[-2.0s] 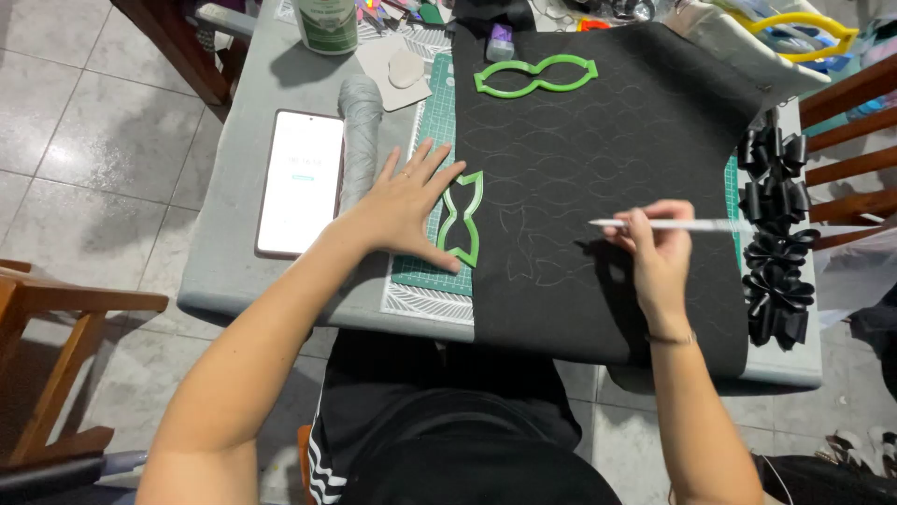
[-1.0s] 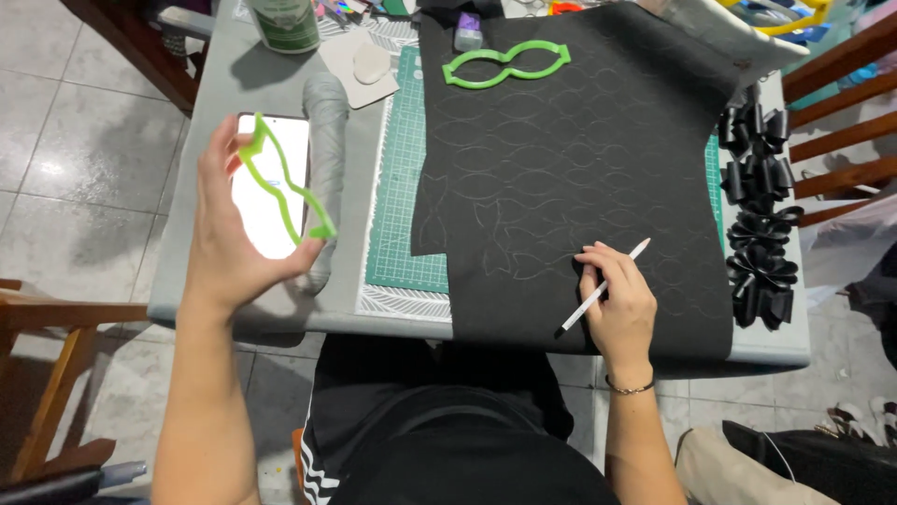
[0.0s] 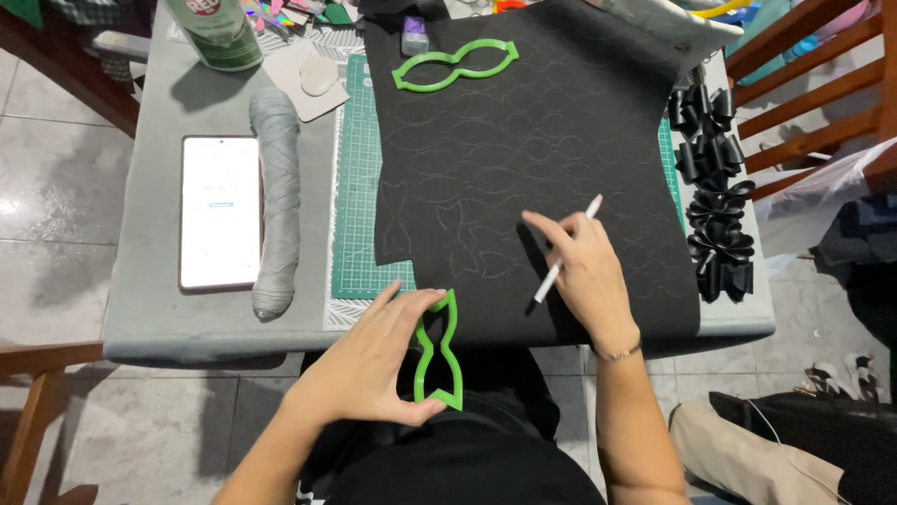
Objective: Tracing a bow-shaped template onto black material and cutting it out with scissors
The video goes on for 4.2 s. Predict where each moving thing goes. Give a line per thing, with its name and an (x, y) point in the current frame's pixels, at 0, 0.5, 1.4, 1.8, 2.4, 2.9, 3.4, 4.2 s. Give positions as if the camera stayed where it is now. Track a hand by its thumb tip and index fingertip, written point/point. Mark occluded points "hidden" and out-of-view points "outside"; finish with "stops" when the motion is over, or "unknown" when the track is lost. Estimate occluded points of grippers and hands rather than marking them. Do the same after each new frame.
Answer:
green bow template with notched ends: (439, 351) (439, 351) (432, 257) (427, 244) stops
white pencil: (568, 251) (554, 274) (556, 268) (555, 269) (555, 268) (563, 266) (555, 237) (551, 239)
left hand: (444, 406)/(443, 297) (442, 408)/(444, 298) (447, 311)/(429, 194) (436, 302)/(410, 183) (439, 296)/(414, 199) (440, 289)/(421, 204) (439, 285)/(408, 185) (434, 292)/(417, 200)
right hand: (558, 250)/(529, 216) (547, 272)/(508, 245) (529, 262)/(525, 230) (530, 259)/(531, 228) (530, 259)/(530, 229) (544, 251)/(536, 222) (555, 223)/(520, 207) (551, 221)/(516, 207)

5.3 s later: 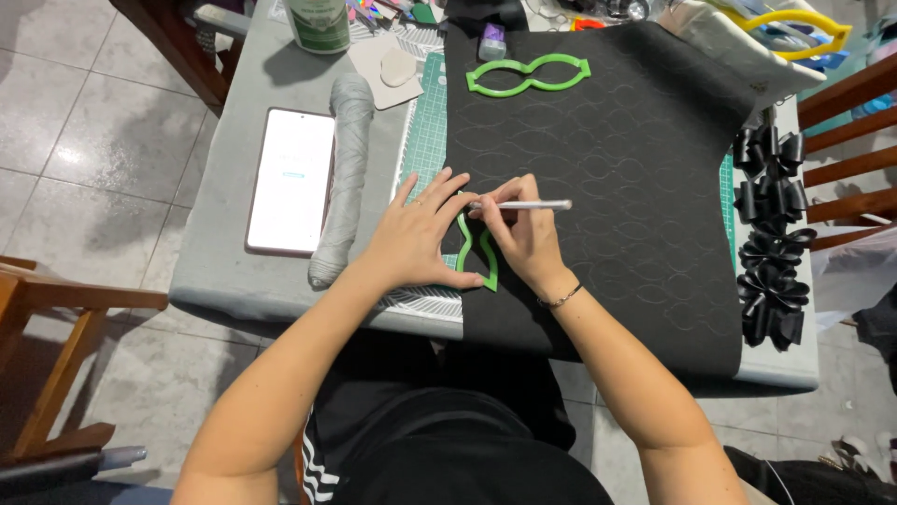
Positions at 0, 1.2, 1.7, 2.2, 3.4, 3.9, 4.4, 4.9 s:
white pencil: (520, 205) (519, 236) (531, 219) (524, 202) (523, 220) (530, 210) (530, 208) (519, 199)
right hand: (480, 200)/(498, 202) (476, 249)/(495, 250) (493, 217)/(508, 226) (487, 201)/(502, 208) (479, 213)/(494, 217) (489, 204)/(503, 211) stops

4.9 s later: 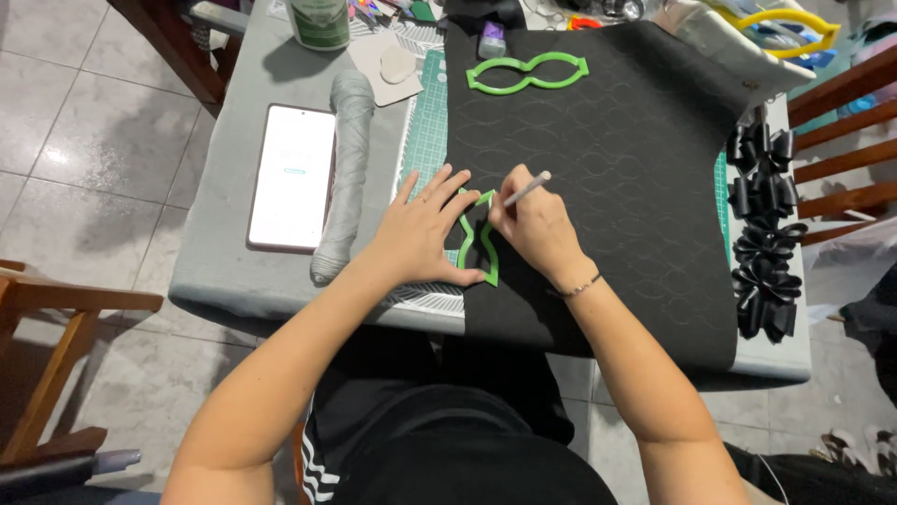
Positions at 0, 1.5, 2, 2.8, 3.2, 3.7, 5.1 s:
white pencil: (520, 194) (524, 221) (526, 187) (521, 202) (523, 221) (535, 243) (522, 222)
right hand: (494, 197)/(507, 200) (484, 225)/(504, 229) (490, 196)/(507, 198) (488, 207)/(506, 211) (486, 232)/(505, 231) (490, 248)/(508, 252) (483, 239)/(499, 241)

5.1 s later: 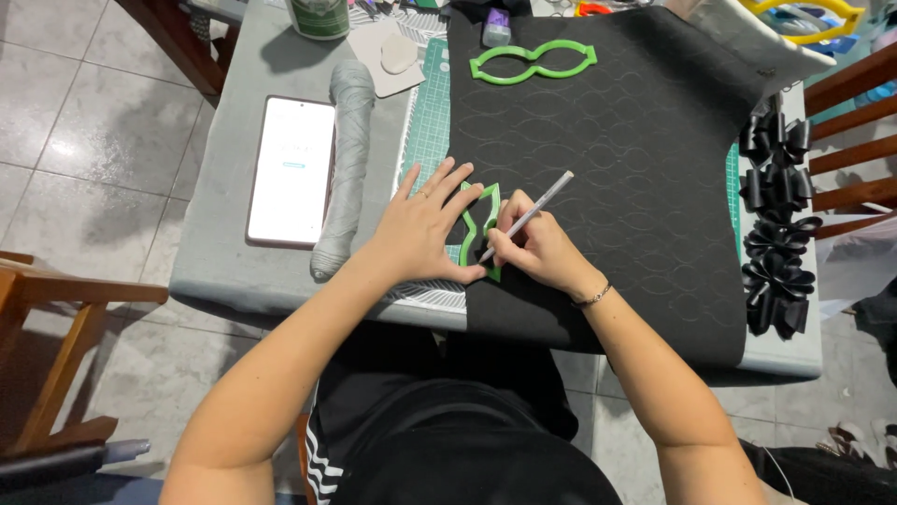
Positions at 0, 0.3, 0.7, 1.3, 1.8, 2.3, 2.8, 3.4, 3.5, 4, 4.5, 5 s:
green bow template with notched ends: (481, 231) (481, 232) (472, 224) (393, 226) (480, 293) (492, 272) (491, 283) (494, 245) (493, 241) (490, 246) stops
white pencil: (526, 217) (531, 228) (613, 296) (613, 305) (608, 271) (622, 332) (571, 309) (575, 266) stops
black sheet with traced outlines: (598, 184) (598, 184) (598, 184) (598, 180) (585, 152) (583, 156) stops
left hand: (481, 276)/(480, 188) (481, 277)/(478, 189) (476, 272)/(468, 184) (422, 291)/(365, 174) (493, 358)/(464, 250) (519, 309)/(466, 233) (493, 339)/(462, 251) (470, 279)/(460, 210) (472, 278)/(462, 211) (465, 274)/(452, 212) (462, 266)/(451, 219) (462, 267)/(450, 219)
right hand: (485, 235)/(502, 236) (495, 252)/(512, 248) (589, 277)/(582, 252) (586, 287)/(577, 263) (589, 246)/(575, 224) (576, 320)/(577, 310) (512, 334)/(516, 296) (520, 272)/(540, 225) (520, 269)/(540, 222) (518, 273)/(535, 225) stops

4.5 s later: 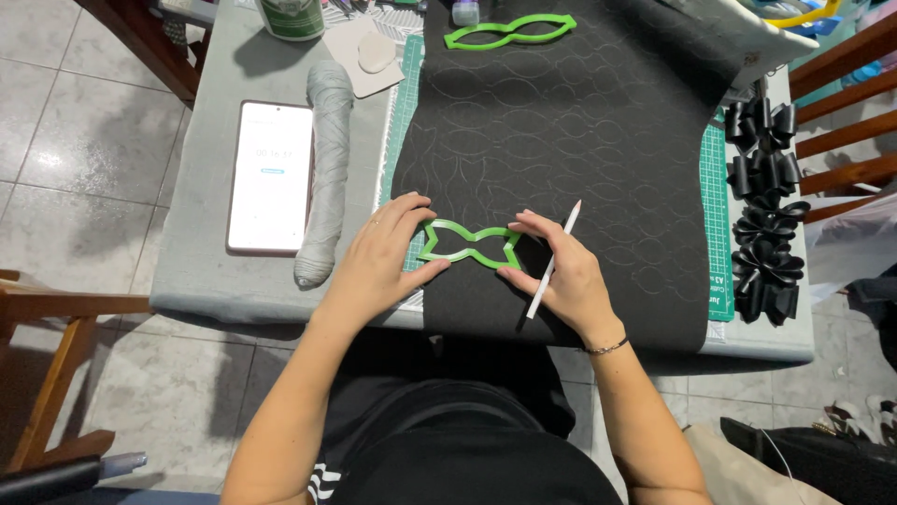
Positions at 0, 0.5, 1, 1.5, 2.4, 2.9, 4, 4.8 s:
white pencil: (554, 260) (552, 260) (548, 260) (545, 259) (550, 263) (556, 261) (527, 240) (535, 236)
left hand: (446, 265)/(433, 218) (446, 266)/(432, 217) (445, 271)/(424, 197) (444, 274)/(422, 195) (444, 263)/(436, 219) stops
right hand: (501, 272)/(518, 221) (499, 275)/(515, 224) (494, 273)/(512, 225) (492, 269)/(510, 225) (494, 274)/(515, 226) (516, 257)/(515, 229) (485, 229)/(502, 236) (491, 225)/(508, 233)

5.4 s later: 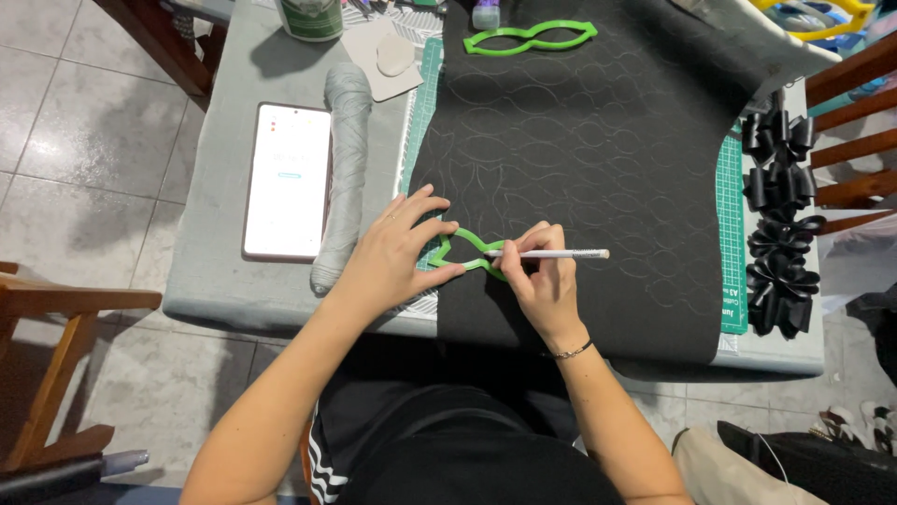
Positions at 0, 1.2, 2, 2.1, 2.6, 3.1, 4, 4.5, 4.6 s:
green bow template with notched ends: (482, 254) (483, 255) (482, 254) (481, 256) (480, 256) (466, 252) stops
white pencil: (547, 254) (549, 246) (549, 249) (545, 252) (544, 257) (506, 237) (514, 226) (512, 229) (508, 233)
right hand: (504, 240)/(521, 249) (513, 236)/(530, 244) (507, 241)/(523, 248) (501, 243)/(517, 250) (499, 246)/(517, 254) (457, 232)/(478, 236) (468, 227)/(486, 235) (466, 232)/(484, 238) (465, 236)/(483, 239)

